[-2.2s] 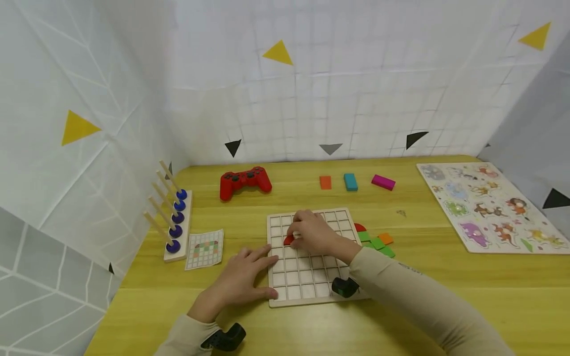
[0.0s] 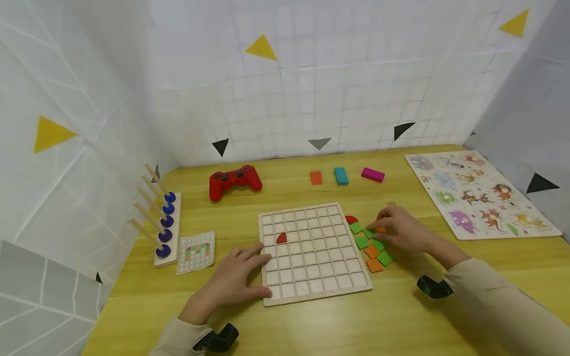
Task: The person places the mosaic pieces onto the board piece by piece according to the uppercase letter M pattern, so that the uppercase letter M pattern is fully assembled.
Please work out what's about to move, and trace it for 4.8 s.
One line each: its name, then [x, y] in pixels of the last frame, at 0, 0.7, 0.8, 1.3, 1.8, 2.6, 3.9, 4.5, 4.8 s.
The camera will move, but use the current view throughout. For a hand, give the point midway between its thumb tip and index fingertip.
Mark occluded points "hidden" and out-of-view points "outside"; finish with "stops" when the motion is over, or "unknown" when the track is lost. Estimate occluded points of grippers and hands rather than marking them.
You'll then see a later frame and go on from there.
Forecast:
green square tile: [370, 233] [372, 224] [366, 223] [320, 232] [300, 236] [292, 236] stops
right hand: [377, 234] [380, 226] [375, 227] [330, 234] [309, 237] [300, 238] [300, 237] [351, 223] [376, 225]

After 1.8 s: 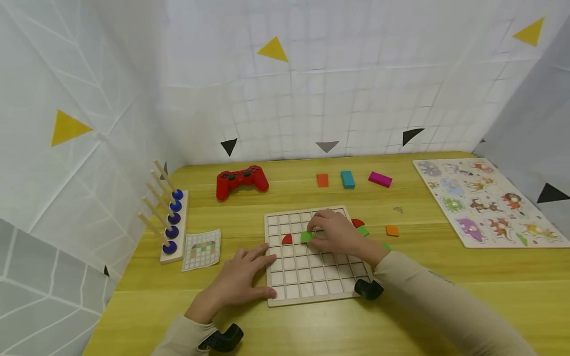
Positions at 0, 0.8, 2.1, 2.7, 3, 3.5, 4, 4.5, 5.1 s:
orange square tile: [392, 230] [392, 230] [392, 230] [392, 230] [392, 230] [392, 230] [392, 230] [385, 228] [365, 225]
red quarter-circle tile: [357, 222] [357, 222] [357, 222] [357, 222] [357, 222] [362, 220] [368, 219] stops
right hand: [315, 239] [306, 239] [306, 239] [357, 226] [382, 229] [375, 231] [379, 232] [401, 232] [379, 230]

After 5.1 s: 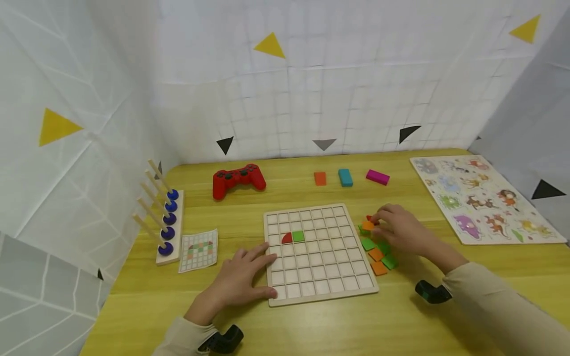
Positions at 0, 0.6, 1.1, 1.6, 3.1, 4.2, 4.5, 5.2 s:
orange square tile: [368, 225] [320, 234] [311, 233] stops
green square tile: [364, 231] hidden hidden hidden [365, 230] [338, 231] [333, 234] [324, 235]
right hand: [378, 229] [331, 233] [321, 234] [319, 236] [374, 232] [347, 234] [342, 236] [333, 237]

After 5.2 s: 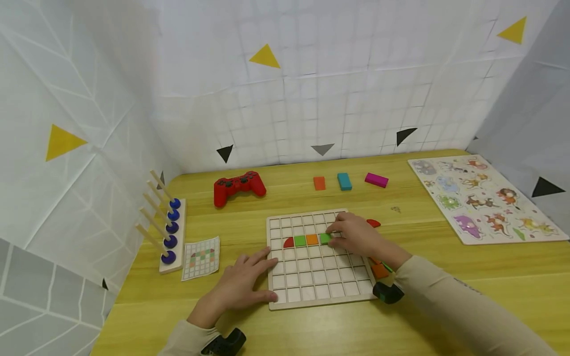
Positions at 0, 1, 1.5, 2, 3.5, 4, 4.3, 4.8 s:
red quarter-circle tile: [373, 223] [373, 223] [373, 223] [373, 223] [343, 234] [336, 235] stops
right hand: [334, 240] [333, 239] [336, 236] [334, 239] [349, 235] [343, 237] stops

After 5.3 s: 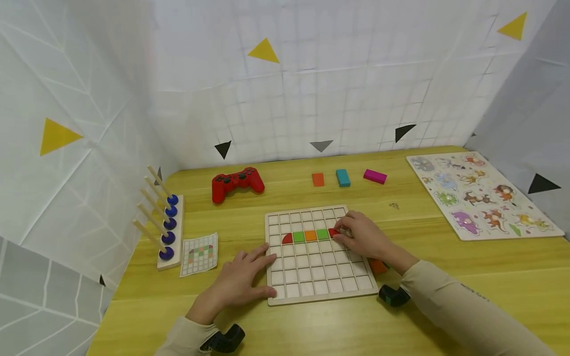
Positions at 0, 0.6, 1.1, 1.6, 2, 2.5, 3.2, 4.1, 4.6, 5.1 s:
green square tile: hidden [382, 246] [383, 246] [383, 240] [334, 241] [296, 248] [292, 248] stops
right hand: [341, 235] [377, 229] [392, 242] [389, 242] [342, 246] [305, 250] [300, 250] [302, 249] [374, 240] [384, 234]

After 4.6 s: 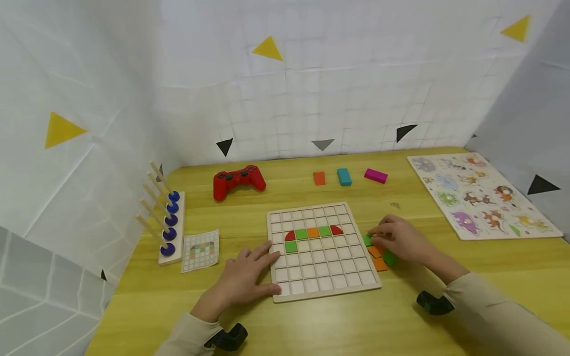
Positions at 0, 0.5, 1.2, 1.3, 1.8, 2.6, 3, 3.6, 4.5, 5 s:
orange square tile: [375, 251] [375, 251] [386, 242] [389, 241] [360, 249] [296, 259] stops
right hand: [375, 238] [385, 233] [393, 244] [396, 242] [367, 254] [304, 262] [302, 262] [301, 262] [364, 229] [382, 232]

